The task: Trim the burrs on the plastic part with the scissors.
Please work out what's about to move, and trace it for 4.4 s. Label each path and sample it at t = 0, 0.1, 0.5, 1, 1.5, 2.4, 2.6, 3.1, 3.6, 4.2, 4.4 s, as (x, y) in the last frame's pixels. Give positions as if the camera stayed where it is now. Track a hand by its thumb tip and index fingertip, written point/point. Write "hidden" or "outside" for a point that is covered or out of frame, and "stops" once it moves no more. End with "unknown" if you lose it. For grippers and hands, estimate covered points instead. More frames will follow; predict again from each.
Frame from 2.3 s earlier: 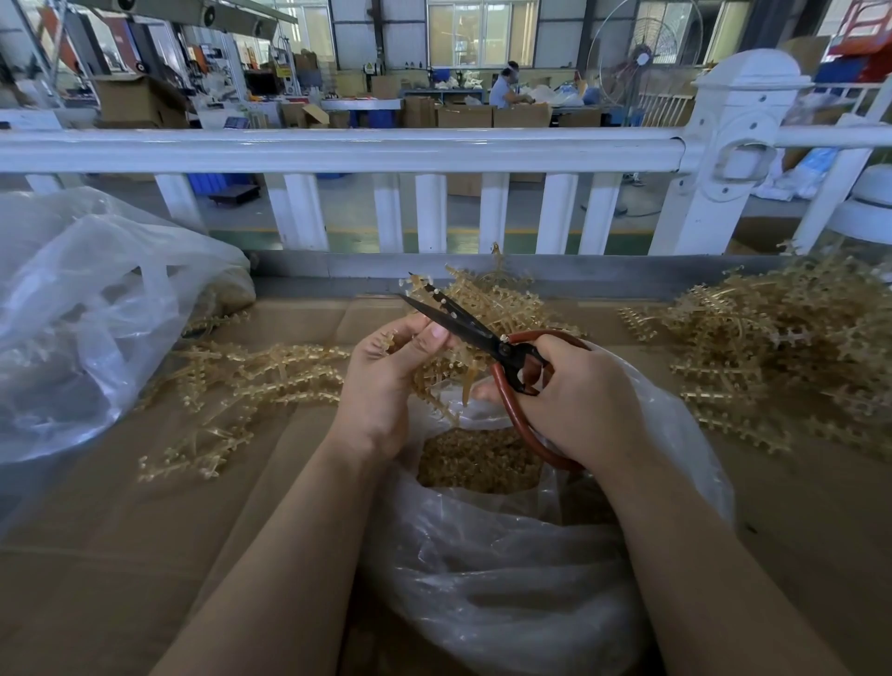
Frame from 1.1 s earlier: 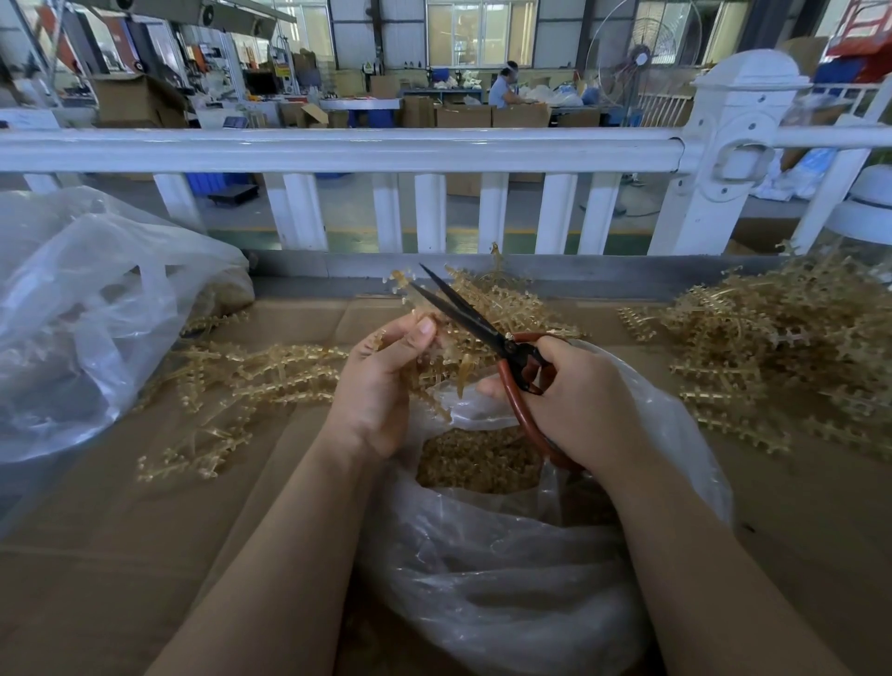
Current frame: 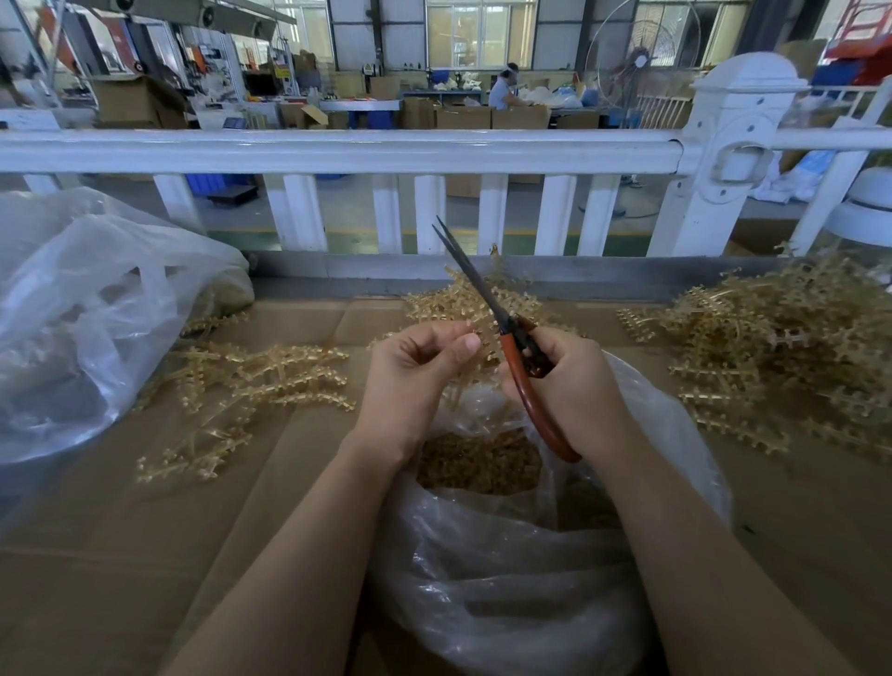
red-handled scissors: (509, 329) (505, 332) (509, 333) (498, 345) (504, 336) (498, 354) stops
golden plastic sprig: (467, 355) (468, 356) (463, 360) (459, 365) (454, 363) stops
left hand: (472, 344)/(473, 337) (472, 344)/(474, 343) (458, 335)/(459, 337) (455, 338)/(459, 351) (449, 330)/(451, 344) (442, 336)/(444, 354) (440, 333)/(444, 352) (438, 341)/(436, 346) (453, 345)/(460, 334) (452, 336)/(456, 342) (451, 336)/(453, 341)
right hand: (493, 373)/(498, 360) (491, 374)/(497, 365) (474, 363)/(496, 358) (471, 371)/(499, 373) (467, 373)/(499, 359) (465, 389)/(511, 376) (468, 384)/(517, 381) (464, 381)/(508, 366) (469, 385)/(512, 366) (474, 380)/(518, 372) (474, 384)/(518, 374)

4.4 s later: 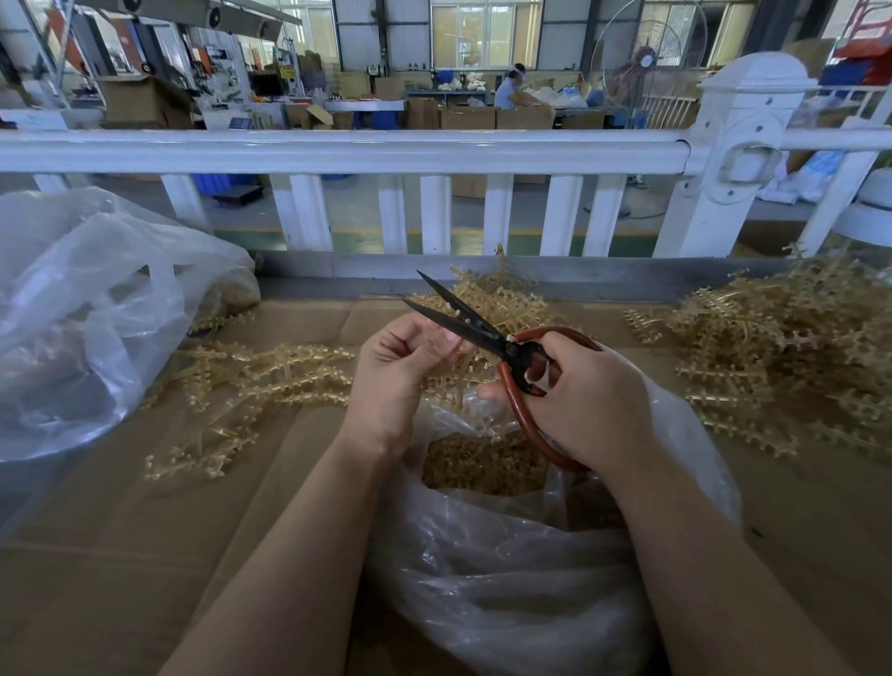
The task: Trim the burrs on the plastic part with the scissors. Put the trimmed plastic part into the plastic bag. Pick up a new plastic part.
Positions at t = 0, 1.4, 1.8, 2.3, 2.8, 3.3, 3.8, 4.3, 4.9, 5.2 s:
red-handled scissors: (510, 350) (512, 351) (512, 351) (511, 349) (526, 330) (572, 305) (543, 312) (536, 316) (542, 316) (494, 360)
golden plastic sprig: (460, 364) (462, 365) (464, 367) (466, 366) (484, 362) (511, 329) (481, 318) (475, 320) (455, 316) (449, 318)
left hand: (459, 335)/(462, 341) (453, 332)/(464, 332) (455, 335)/(466, 336) (452, 330)/(461, 335) (476, 335)/(470, 316) (499, 364)/(503, 364) (475, 341)/(481, 353) (483, 354)/(480, 357) (466, 338)/(467, 344) (468, 337)/(465, 340)
right hand: (483, 384)/(526, 374) (488, 383)/(524, 373) (487, 373)/(527, 377) (483, 376)/(527, 379) (502, 365)/(510, 370) (529, 333)/(523, 348) (500, 345)/(507, 356) (504, 349)/(505, 359) (505, 345)/(518, 358) (488, 379)/(500, 386)

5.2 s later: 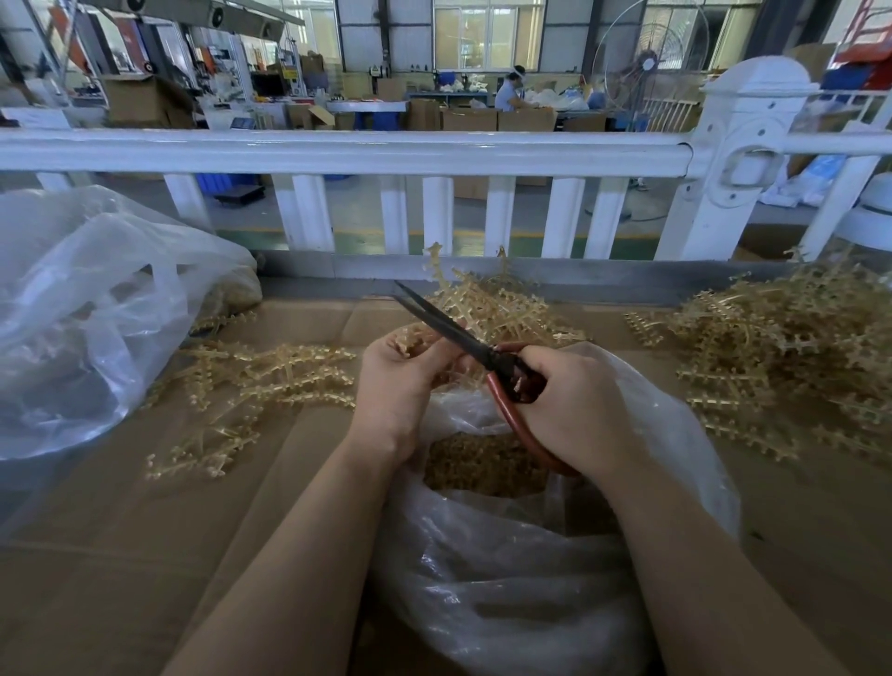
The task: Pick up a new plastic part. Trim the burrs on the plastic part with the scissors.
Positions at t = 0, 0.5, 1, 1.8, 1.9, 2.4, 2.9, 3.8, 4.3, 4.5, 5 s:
red-handled scissors: (496, 362) (512, 353) stops
left hand: (471, 338)/(467, 341) (457, 343)/(468, 350) (453, 343)/(466, 341) (456, 337)/(459, 344) (454, 339)/(455, 342) (450, 339)/(453, 339) (437, 337)/(434, 323) (444, 346)/(428, 316) (448, 347)/(437, 329) (446, 349)/(436, 331) (452, 345)/(446, 328)
right hand: (490, 381)/(502, 388) (505, 366)/(519, 368) (507, 379)/(520, 370) (511, 373)/(528, 375) (510, 373)/(530, 373) (514, 371)/(537, 382) (508, 372)/(524, 373) stops

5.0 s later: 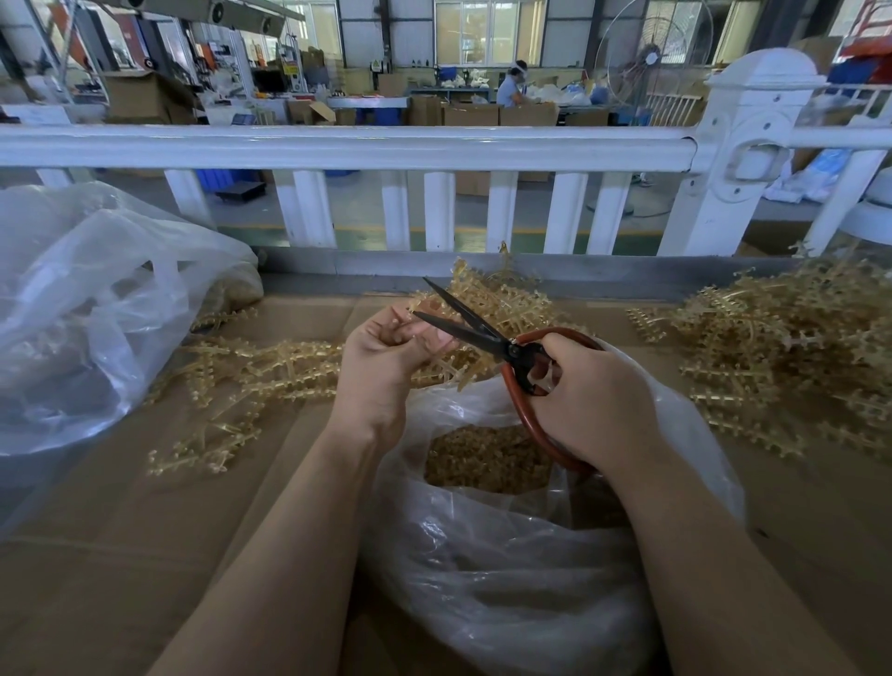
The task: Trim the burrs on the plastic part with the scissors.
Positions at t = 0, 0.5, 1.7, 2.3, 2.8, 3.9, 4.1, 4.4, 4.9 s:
left hand: (452, 340)/(446, 324) (449, 338)/(440, 322) (440, 333)/(426, 317) (439, 336)/(423, 308) (428, 330)/(414, 311) (437, 327)/(426, 315) (442, 332)/(432, 317) (445, 336)/(440, 314) (443, 329)/(428, 317)
right hand: (508, 372)/(529, 368) (509, 369)/(534, 377) (512, 362)/(539, 380) (511, 366)/(528, 366) (508, 367)/(535, 364) (490, 376)/(530, 366) (488, 380)/(530, 370) (485, 382)/(527, 373) (489, 370)/(538, 378)

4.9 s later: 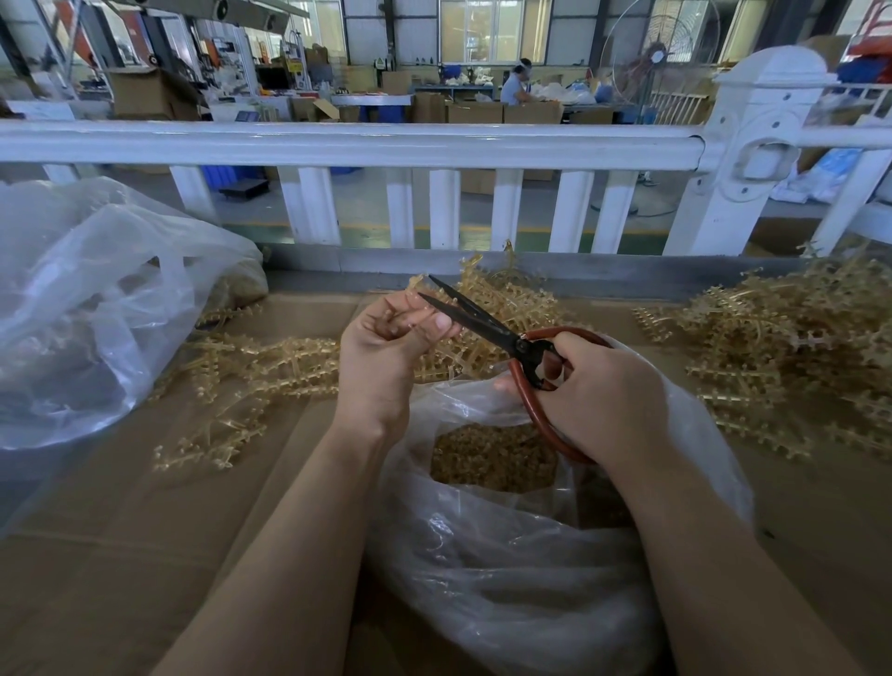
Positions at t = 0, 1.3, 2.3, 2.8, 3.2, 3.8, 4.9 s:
golden plastic sprig: (459, 318) (462, 316) (470, 335) (469, 331) (469, 332) (476, 336) (475, 360)
left hand: (449, 326)/(435, 314) (455, 331)/(443, 323) (450, 326)/(456, 332) (456, 331)/(464, 332) (452, 328)/(453, 329) (450, 320)/(452, 328) (457, 326)/(475, 328)
right hand: (496, 368)/(545, 377) (497, 372)/(551, 386) (507, 359)/(545, 364) (499, 363)/(546, 375) (497, 369)/(542, 378) (516, 358)/(534, 360) (513, 363)/(532, 359)

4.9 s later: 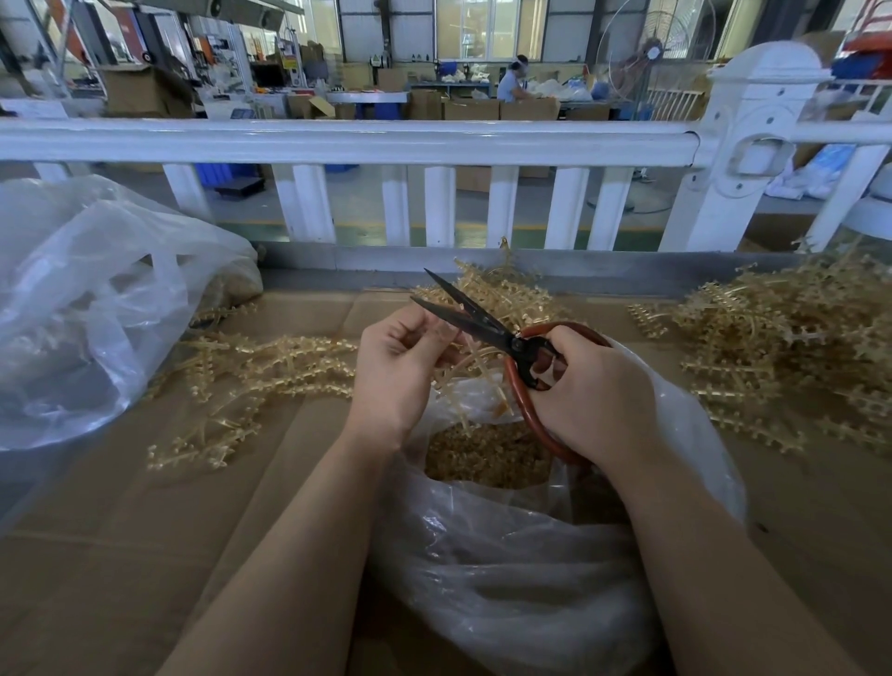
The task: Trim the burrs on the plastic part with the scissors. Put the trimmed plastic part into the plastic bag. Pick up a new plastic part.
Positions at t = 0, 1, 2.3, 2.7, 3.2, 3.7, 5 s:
red-handled scissors: (517, 346) (534, 325) (575, 293) (562, 299) (504, 348) (511, 345) (512, 341)
golden plastic sprig: (470, 357) (477, 335) (500, 317) (458, 302) (449, 301) (448, 304) (448, 294)
left hand: (452, 323)/(470, 325) (430, 309)/(446, 316) (505, 363)/(512, 371) (453, 321)/(463, 334) (450, 327)/(460, 331) (447, 325)/(464, 336) (453, 325)/(463, 326)
right hand: (508, 359)/(528, 356) (517, 352)/(531, 367) (528, 326)/(535, 341) (521, 322)/(536, 344) (474, 382)/(506, 366) (484, 377)/(518, 354) (485, 368)/(531, 366)

